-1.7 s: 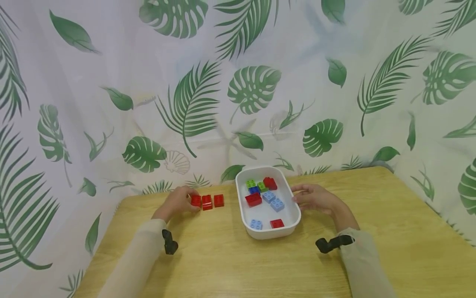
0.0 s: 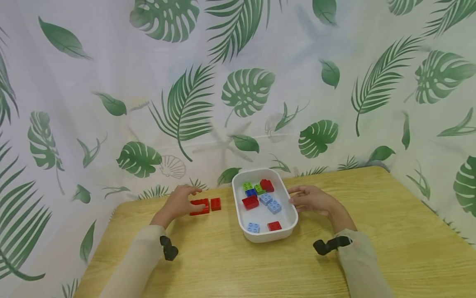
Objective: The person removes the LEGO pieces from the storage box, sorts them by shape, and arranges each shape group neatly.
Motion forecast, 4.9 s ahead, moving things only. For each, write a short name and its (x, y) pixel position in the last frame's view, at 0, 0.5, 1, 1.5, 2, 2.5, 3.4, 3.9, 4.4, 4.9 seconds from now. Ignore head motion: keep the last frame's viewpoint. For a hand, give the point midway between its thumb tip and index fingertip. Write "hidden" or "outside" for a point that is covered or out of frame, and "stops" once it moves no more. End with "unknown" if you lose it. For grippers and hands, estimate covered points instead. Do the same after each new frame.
red square LEGO brick: (274, 226) (274, 226) (274, 226) (274, 226) (274, 223) (273, 221) (272, 220) (270, 220) (267, 219) (267, 218)
left hand: (214, 195) (241, 190) (273, 205) (281, 217) (281, 215) (278, 215) (279, 216) (277, 216) stops

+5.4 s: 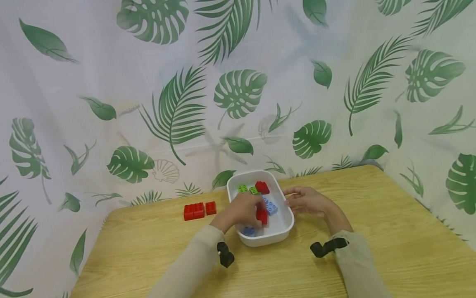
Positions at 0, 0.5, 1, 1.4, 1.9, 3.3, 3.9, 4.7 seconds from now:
red square LEGO brick: (261, 215) (234, 200) (194, 195) (179, 198) (174, 208) (177, 215) stops
left hand: (269, 213) (243, 198) (205, 192) (193, 194) (188, 203) (191, 210) stops

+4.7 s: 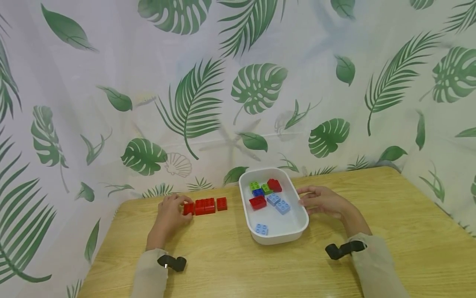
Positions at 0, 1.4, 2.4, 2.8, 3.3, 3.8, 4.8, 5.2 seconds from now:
red square LEGO brick: (257, 203) (257, 203) (257, 203) (257, 203) (261, 202) (261, 202) (263, 199) (254, 190)
left hand: (203, 204) (239, 192) (267, 197) (266, 197) (269, 198) (270, 198) (270, 196) (260, 188)

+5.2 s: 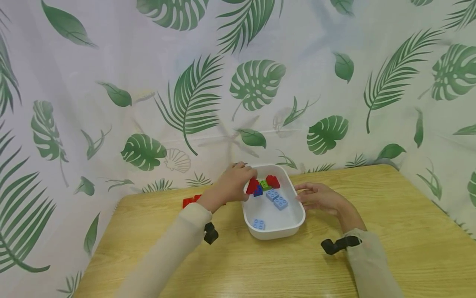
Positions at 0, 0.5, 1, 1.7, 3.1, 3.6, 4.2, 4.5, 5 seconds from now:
red square LEGO brick: (252, 186) (216, 176) (183, 190) (172, 201) (174, 206) (177, 206) stops
left hand: (259, 184) (226, 177) (195, 189) (183, 196) (186, 202) (189, 202) stops

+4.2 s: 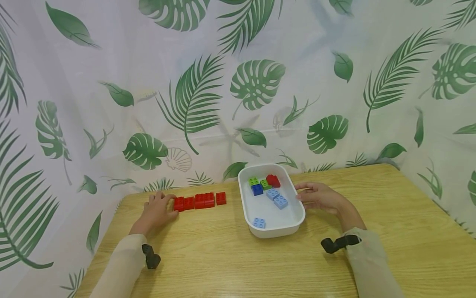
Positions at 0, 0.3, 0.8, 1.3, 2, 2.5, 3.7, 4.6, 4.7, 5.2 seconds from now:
left hand: (190, 200) (189, 200) (190, 197) (203, 186) (238, 176) (263, 175) (278, 175) stops

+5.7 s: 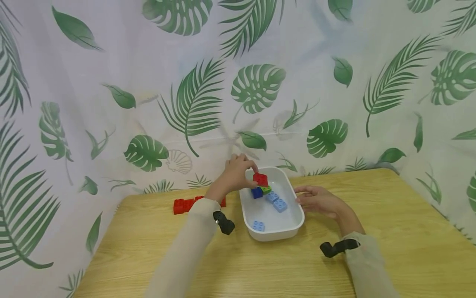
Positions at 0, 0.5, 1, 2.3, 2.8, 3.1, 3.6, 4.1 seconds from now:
red square LEGO brick: (260, 180) (223, 172) (181, 174) (163, 199) (163, 203) (165, 205) stops
left hand: (263, 177) (227, 173) (189, 176) (174, 198) (175, 202) (176, 204) stops

